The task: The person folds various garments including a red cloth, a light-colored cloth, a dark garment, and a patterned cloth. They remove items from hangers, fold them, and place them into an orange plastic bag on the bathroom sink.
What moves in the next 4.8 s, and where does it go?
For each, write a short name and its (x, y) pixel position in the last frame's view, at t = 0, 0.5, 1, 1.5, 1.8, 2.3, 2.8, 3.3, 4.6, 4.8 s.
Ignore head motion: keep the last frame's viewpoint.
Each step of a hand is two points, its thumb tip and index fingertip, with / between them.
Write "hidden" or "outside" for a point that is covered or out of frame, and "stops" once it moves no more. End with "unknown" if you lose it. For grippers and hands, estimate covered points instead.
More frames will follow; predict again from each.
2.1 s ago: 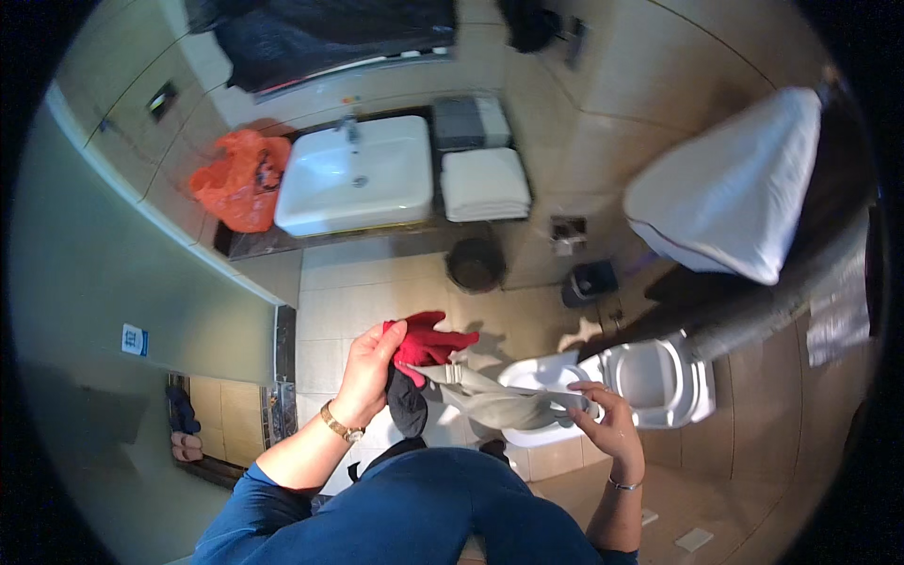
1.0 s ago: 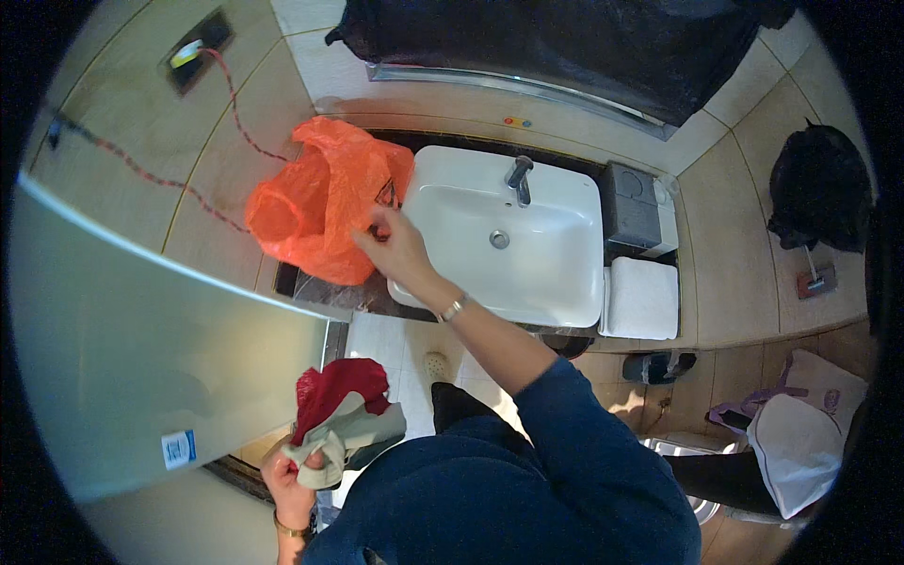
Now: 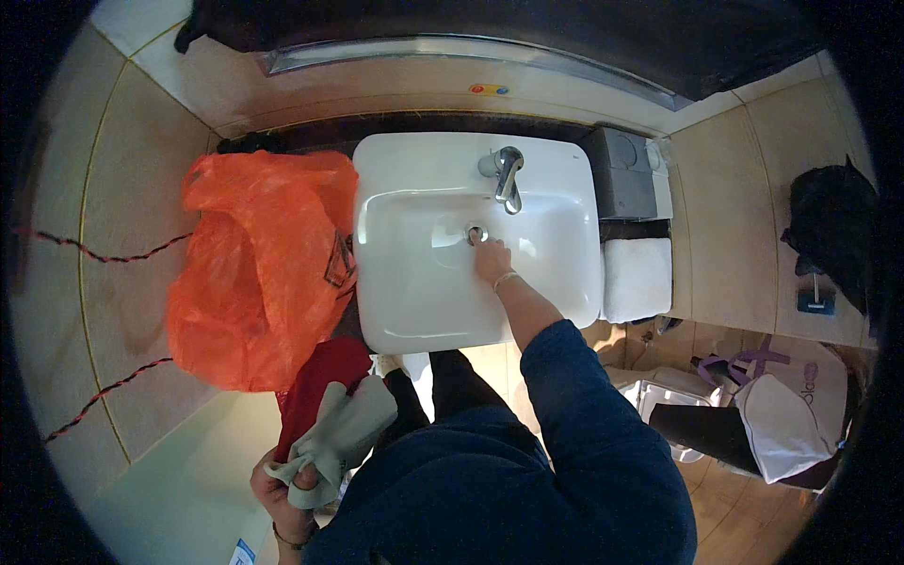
orange plastic bag: (263, 266) (263, 266) (258, 263) (247, 291) (299, 274) (285, 322) (251, 292) (322, 291) (319, 216) (319, 216)
red garment: (319, 376) (369, 328) (332, 388) (282, 453) (261, 463) (270, 451) (317, 421) hidden hidden (345, 283)
pale green garment: (336, 435) (391, 395) (364, 447) (319, 490) (303, 495) (317, 479) (324, 471) (357, 431) (291, 343) (286, 335)
black and pink cloth: hidden hidden hidden hidden hidden hidden hidden (347, 487) (508, 261) (399, 242)
left hand: (307, 470)/(299, 468) (367, 437)/(341, 416) (346, 494)/(340, 489) (301, 520)/(302, 515) (290, 513)/(291, 511) (315, 491)/(301, 489) (294, 489)/(285, 489) (311, 423)/(305, 394) (203, 364)/(209, 340) (197, 365)/(201, 341)
right hand: (479, 251)/(476, 236) (453, 288)/(452, 285) (318, 217)/(332, 171) (298, 223)/(303, 190) (457, 238)/(444, 224) (382, 404)/(373, 364) (265, 349)/(265, 281) (403, 337)/(421, 283) (497, 288)/(497, 285) (395, 272)/(389, 259)

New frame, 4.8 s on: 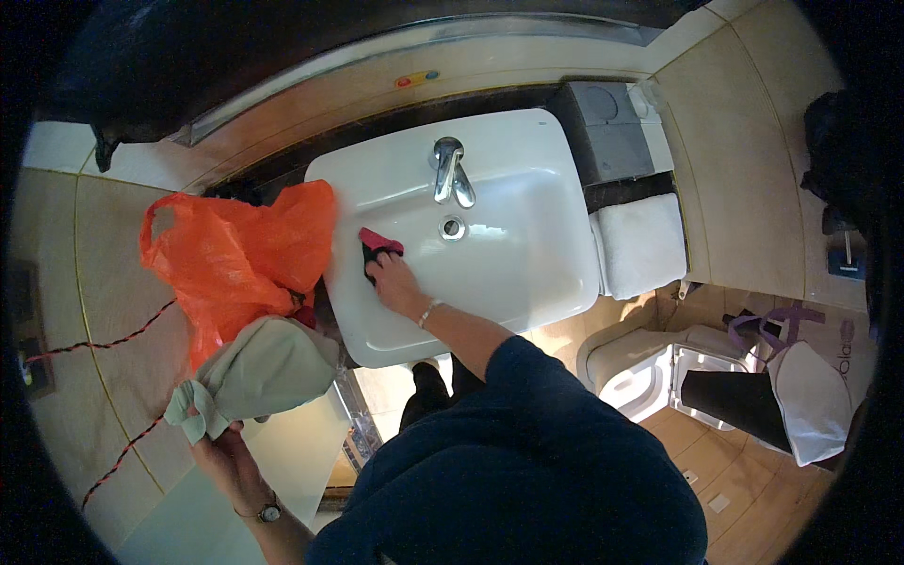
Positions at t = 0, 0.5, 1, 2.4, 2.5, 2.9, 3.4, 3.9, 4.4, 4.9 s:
red garment: (302, 316) (323, 296) hidden hidden hidden hidden hidden hidden hidden (327, 309)
pale green garment: (257, 373) (281, 358) (285, 350) (290, 369) (292, 368) (296, 364) (295, 379) (280, 403) (278, 396) (280, 376)
black and pink cloth: (379, 250) (511, 217) (524, 206) (540, 198) (503, 219) (419, 253) (383, 279) (467, 298) (574, 252) (410, 224)
left hand: (188, 409)/(190, 389) (210, 388)/(219, 371) (213, 381)/(221, 365) (222, 395)/(229, 378) (221, 396)/(229, 379) (224, 394)/(233, 378) (220, 416)/(228, 394) (217, 426)/(224, 404) (212, 424)/(218, 398) (206, 421)/(210, 396)
right hand: (380, 280)/(372, 269) (479, 241)/(480, 219) (521, 217)/(525, 204) (525, 229)/(539, 213) (490, 238)/(501, 224) (428, 272)/(433, 265) (387, 317)/(385, 300) (456, 330)/(453, 320) (587, 268)/(593, 246) (401, 251)/(409, 221)

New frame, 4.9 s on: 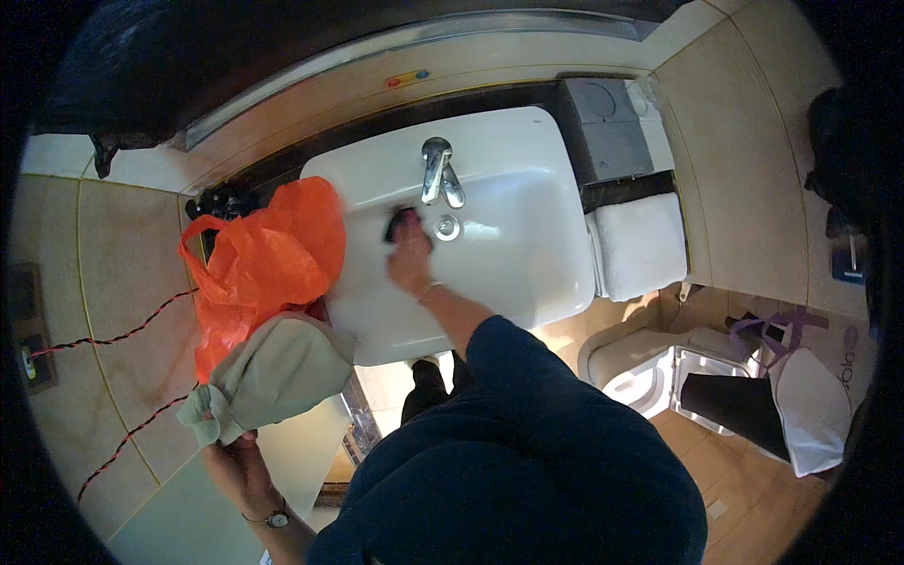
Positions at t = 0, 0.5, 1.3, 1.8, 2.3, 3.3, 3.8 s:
orange plastic bag: (266, 263) (266, 263) (266, 263) (266, 263) (266, 263) (257, 315) (380, 324)
red garment: (315, 311) (318, 305) (323, 296) (325, 296) (327, 295) (265, 436) (281, 458)
pale green garment: (271, 376) (276, 378) (276, 359) (276, 358) (283, 372) (264, 477) (264, 476)
black and pink cloth: (404, 225) (478, 208) (414, 247) (520, 197) (561, 142) (349, 342) (551, 361)
left hand: (201, 418)/(205, 395) (211, 423)/(212, 398) (199, 407)/(204, 376) (210, 399)/(215, 370) (219, 418)/(221, 400) (231, 462)/(225, 462) (234, 448)/(226, 423)
right hand: (396, 252)/(403, 223) (461, 221)/(473, 198) (406, 293)/(406, 261) (524, 212)/(515, 196) (554, 180)/(551, 159) (305, 314)/(312, 295) (581, 318)/(578, 313)

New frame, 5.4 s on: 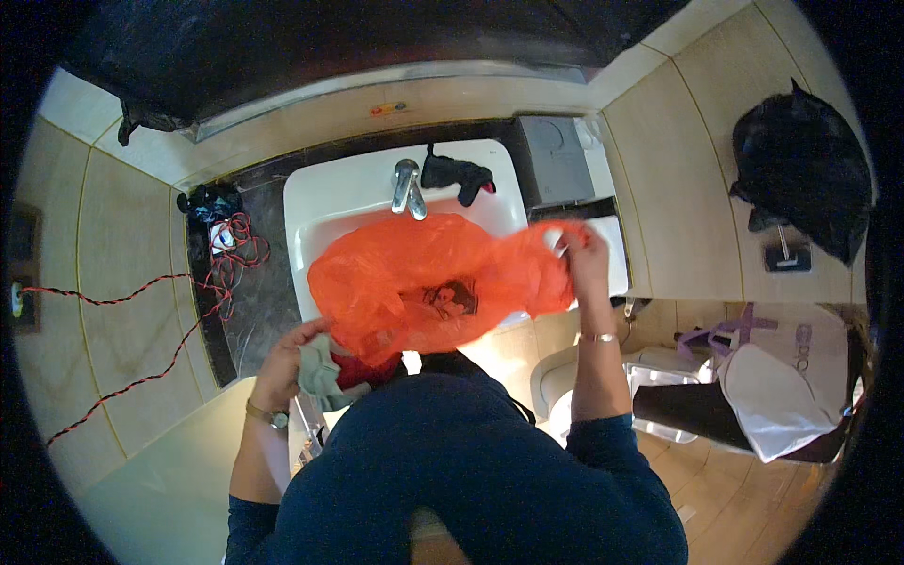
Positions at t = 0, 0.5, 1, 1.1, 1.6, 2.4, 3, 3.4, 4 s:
orange plastic bag: (431, 282) (420, 290) (417, 269) (416, 267) (410, 269) (419, 286) stops
red garment: (367, 367) (348, 372) (333, 365) (336, 360) (341, 349) (288, 396) (514, 466) (662, 482) (648, 477)
pale green garment: (325, 377) (310, 374) (293, 368) (289, 364) (294, 357) (243, 423) (395, 491) (502, 453) (579, 512)
left hand: (325, 350)/(333, 321) (315, 352)/(330, 322) (288, 339)/(306, 309) (280, 332)/(299, 304) (281, 320)/(298, 292) (226, 391)/(235, 363) (331, 470)/(338, 454) (497, 430)/(507, 432) (611, 481)/(618, 467)
right hand: (559, 237)/(554, 232) (433, 270)/(431, 253) (402, 282)/(406, 277) (403, 284)/(407, 279) (420, 288)/(425, 283) (353, 409)/(338, 373) (562, 465)/(559, 428) (702, 484)/(701, 467) (667, 500)/(679, 475)

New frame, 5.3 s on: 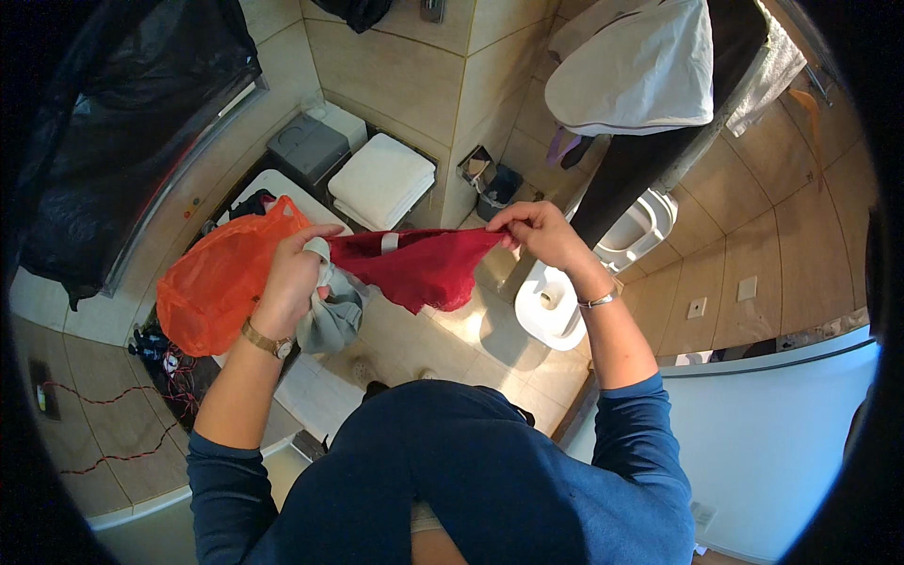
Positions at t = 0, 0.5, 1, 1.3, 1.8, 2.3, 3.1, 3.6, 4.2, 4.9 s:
red garment: (420, 264) (399, 264) (412, 265) (382, 282) (389, 319) (400, 271) (375, 292) (366, 300) (301, 330) (182, 250)
pale green garment: (331, 308) (354, 317) (343, 315) (342, 321) (297, 343) (336, 338) (353, 356) (308, 375) (259, 405) (192, 357)
left hand: (325, 248)/(338, 234) (329, 245)/(329, 248) (316, 254)/(319, 256) (312, 251)/(311, 259) (292, 302)/(293, 257) (329, 290)/(349, 296) (338, 328)/(339, 310) (310, 322)/(303, 302) (252, 350)/(254, 349) (180, 354)/(182, 337)
right hand: (507, 230)/(491, 225) (473, 259)/(478, 244) (492, 233)/(486, 221) (464, 289)/(443, 283) (471, 321)/(450, 307) (474, 224)/(445, 220) (425, 282)/(415, 272) (447, 288)/(434, 262) (377, 264)/(364, 263) (215, 222)/(215, 227)

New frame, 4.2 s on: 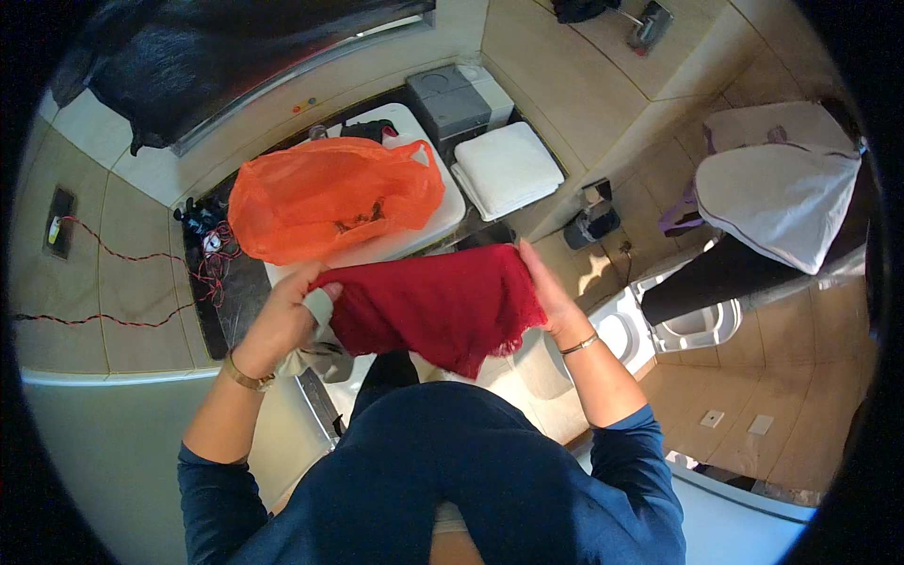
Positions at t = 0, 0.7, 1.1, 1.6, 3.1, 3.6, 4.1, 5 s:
orange plastic bag: (332, 198) (332, 198) (332, 198) (298, 178) (316, 181) (321, 195) (320, 184) (320, 184)
red garment: (431, 305) (322, 160) (310, 167) (336, 197) (306, 210) (329, 204) stops
pale green garment: (322, 347) (255, 259) (259, 281) (290, 284) (281, 265) (284, 259) (278, 256) (514, 268)
left hand: (340, 289)/(342, 287) (244, 250)/(251, 233) (286, 291)/(294, 256) (288, 283)/(289, 273) (286, 266)/(280, 225) (285, 259)/(280, 223) (269, 232)/(278, 225) (412, 241)/(435, 210)
right hand: (508, 260)/(490, 251) (356, 136)/(348, 139) (325, 153)/(329, 150) (340, 188)/(343, 181) (312, 220)/(315, 203) (375, 212)/(382, 203) (306, 235)/(304, 220) (583, 257)/(556, 231)

